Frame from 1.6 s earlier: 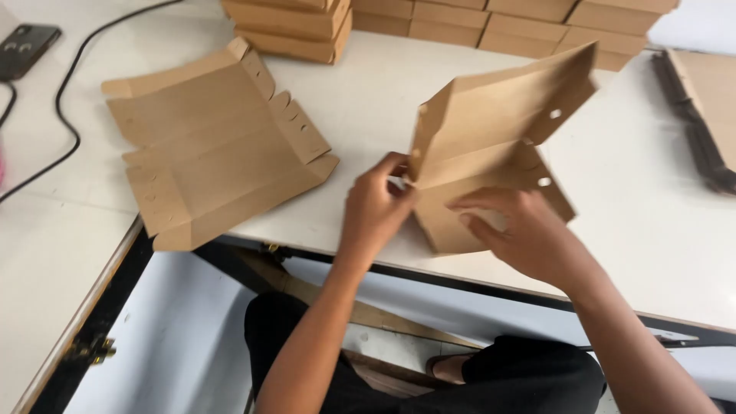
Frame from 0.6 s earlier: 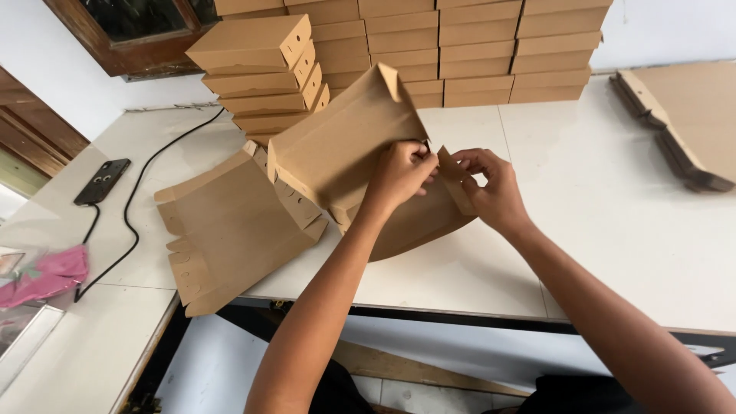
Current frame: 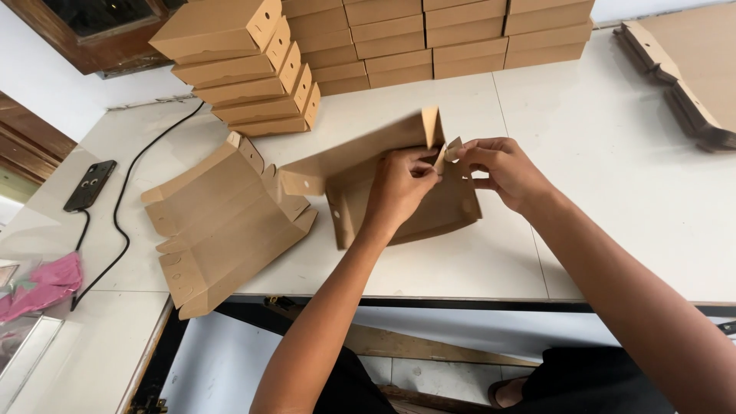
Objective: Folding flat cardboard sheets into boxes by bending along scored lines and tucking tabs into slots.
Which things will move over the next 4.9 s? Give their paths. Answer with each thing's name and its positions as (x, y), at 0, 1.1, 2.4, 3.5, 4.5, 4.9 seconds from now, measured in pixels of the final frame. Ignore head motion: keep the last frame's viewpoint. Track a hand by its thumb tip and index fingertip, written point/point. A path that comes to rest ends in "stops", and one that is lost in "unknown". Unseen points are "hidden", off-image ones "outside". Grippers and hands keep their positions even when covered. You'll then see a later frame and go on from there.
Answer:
brown cardboard box: (385, 184) (370, 161) (439, 142) (429, 141) (438, 142) (440, 140)
left hand: (436, 175)/(440, 155) (435, 161)/(445, 160) (378, 117)/(335, 71) (363, 119)/(364, 113) (370, 127)/(367, 133) (373, 128)/(365, 125)
right hand: (458, 152)/(454, 161) (442, 163)/(455, 145) (511, 143)/(488, 137) (380, 107)/(397, 93) (397, 122)/(405, 117) (394, 121)/(398, 120)

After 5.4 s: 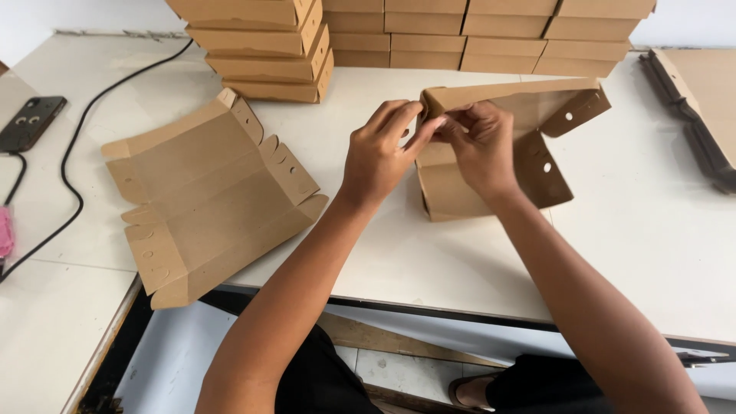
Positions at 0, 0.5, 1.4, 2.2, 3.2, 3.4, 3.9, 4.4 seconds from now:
brown cardboard box: (506, 147) (503, 157) (413, 134) (402, 124) (396, 131) stops
left hand: (438, 121)/(421, 107) (419, 114)/(446, 83) (484, 94)/(463, 80) (451, 86)/(455, 81) (452, 91)/(457, 86) (448, 88)/(455, 83) (455, 88)/(465, 83) (451, 89)/(460, 90)
right hand: (435, 117)/(440, 118) (439, 122)/(432, 119) (476, 100)/(494, 96) (478, 87)/(477, 79) (466, 101)/(472, 93) stops

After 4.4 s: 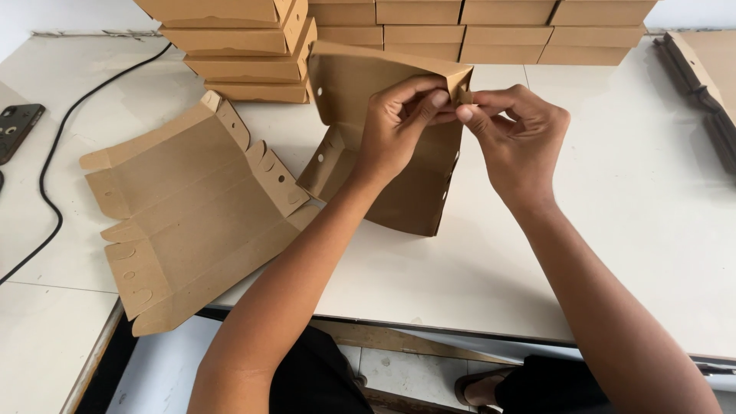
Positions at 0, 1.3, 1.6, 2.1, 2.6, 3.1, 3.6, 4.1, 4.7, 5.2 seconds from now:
brown cardboard box: (385, 140) (391, 133) (400, 131) (451, 127) (479, 129) (488, 145) (502, 120) (514, 123) (510, 112) (499, 130)
left hand: (443, 96)/(454, 95) (449, 104)/(454, 111) (455, 108)/(463, 113) (429, 82)/(425, 74) (410, 102)/(431, 63) (416, 161)/(431, 94) (425, 103)/(429, 74) (435, 112)/(442, 95) (431, 102)/(433, 79) (463, 153)/(462, 82)
right hand: (460, 105)/(467, 102) (461, 105)/(466, 103) (459, 101)/(478, 99) (534, 100)/(548, 26) (551, 120)/(534, 110) (547, 131)/(545, 110) (567, 126)/(541, 117) (557, 129)/(548, 128) (564, 136)/(556, 137) (557, 143)/(541, 145)

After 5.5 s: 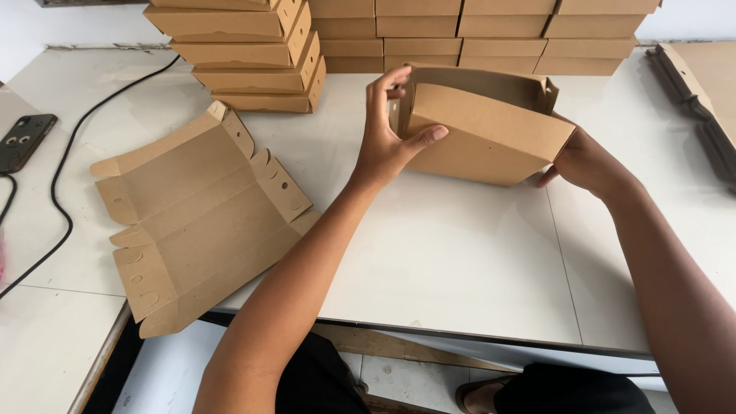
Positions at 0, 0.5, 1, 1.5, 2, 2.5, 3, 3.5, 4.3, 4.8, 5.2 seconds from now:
brown cardboard box: (483, 127) (487, 119) (485, 123) (497, 131) (490, 136) (490, 137) (488, 140) (490, 120) (465, 117) (464, 109) (462, 110)
left hand: (441, 129)/(408, 69) (448, 145)/(435, 82) (427, 111)/(425, 83) (433, 115)/(453, 80) (430, 113)/(446, 102) (445, 119)/(447, 107) (457, 140)/(456, 106) (443, 120)/(411, 59) (434, 125)/(420, 88) (413, 137)/(411, 106) (408, 137)/(408, 116)
right hand: (557, 141)/(544, 136) (536, 123)/(526, 104) (553, 106)/(548, 70) (576, 102)/(550, 93) (568, 111)/(551, 91) (597, 101)/(553, 85) (553, 111)/(542, 107) (531, 124)/(552, 83) (499, 157)/(508, 118) (503, 151)/(504, 118) (509, 151)/(505, 118)

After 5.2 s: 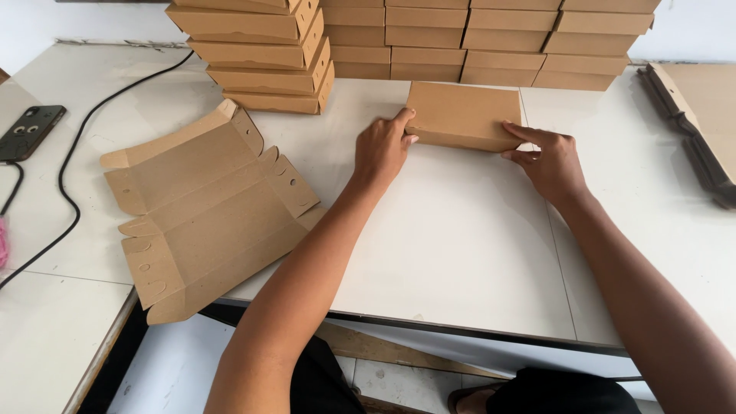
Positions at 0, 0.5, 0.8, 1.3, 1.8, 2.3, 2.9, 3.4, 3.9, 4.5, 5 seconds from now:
brown cardboard box: (463, 115) (464, 114) (460, 115) (425, 102) (380, 90) stops
creased cardboard box blank: (207, 209) (207, 209) (207, 209) (207, 209) (207, 209) (207, 209) (194, 202) (155, 209) (518, 258) (500, 231) (503, 213)
creased cardboard box blank: hidden hidden hidden hidden hidden hidden hidden (145, 341) (145, 341) (145, 341) (173, 234)
left hand: (410, 139)/(412, 119) (414, 138)/(414, 126) (409, 140)/(414, 120) (471, 199)/(475, 197) (461, 201)/(462, 199) (382, 162)/(379, 120) (203, 259)/(177, 275) (188, 226)/(183, 230) (526, 342)/(531, 385) (405, 281)/(394, 240) (233, 269)/(261, 228)
right hand: (507, 156)/(503, 125) (506, 152)/(504, 119) (512, 153)/(518, 118) (478, 128)/(469, 108) (431, 120)/(420, 97) (457, 171)/(454, 130) (551, 372)/(518, 318) outside/(574, 368) (557, 365)/(595, 332) (580, 313)/(568, 296) (595, 287)/(584, 274)

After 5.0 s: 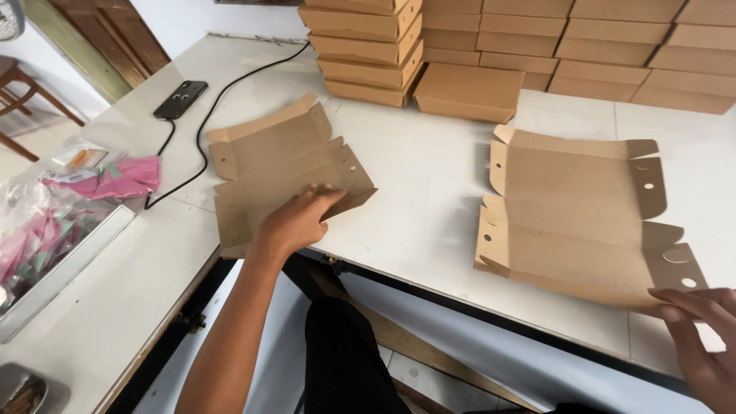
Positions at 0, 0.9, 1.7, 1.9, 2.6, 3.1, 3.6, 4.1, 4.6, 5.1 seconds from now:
creased cardboard box blank: (575, 219) (598, 231) (575, 230) (571, 231) (571, 225) (582, 228) (570, 229) (562, 238) (569, 215) (574, 214)
creased cardboard box blank: (285, 175) (320, 183) (312, 180) stops
left hand: (315, 222)/(343, 193) (273, 257)/(335, 241) (505, 291)/(503, 289) (501, 272)/(508, 257) (525, 290)/(532, 251) (534, 299)/(540, 237) (534, 304)/(562, 269) (511, 304)/(539, 289) (512, 192)/(506, 190) (559, 245)/(558, 205)
right hand: (669, 307)/(658, 293) (725, 330)/(706, 314) (663, 352)/(647, 341) (648, 332)/(631, 292) (561, 318)/(577, 266) (550, 277)/(562, 230) (620, 281)/(640, 235) (586, 340)/(586, 307) (621, 214)/(617, 208) (563, 239)/(567, 208)

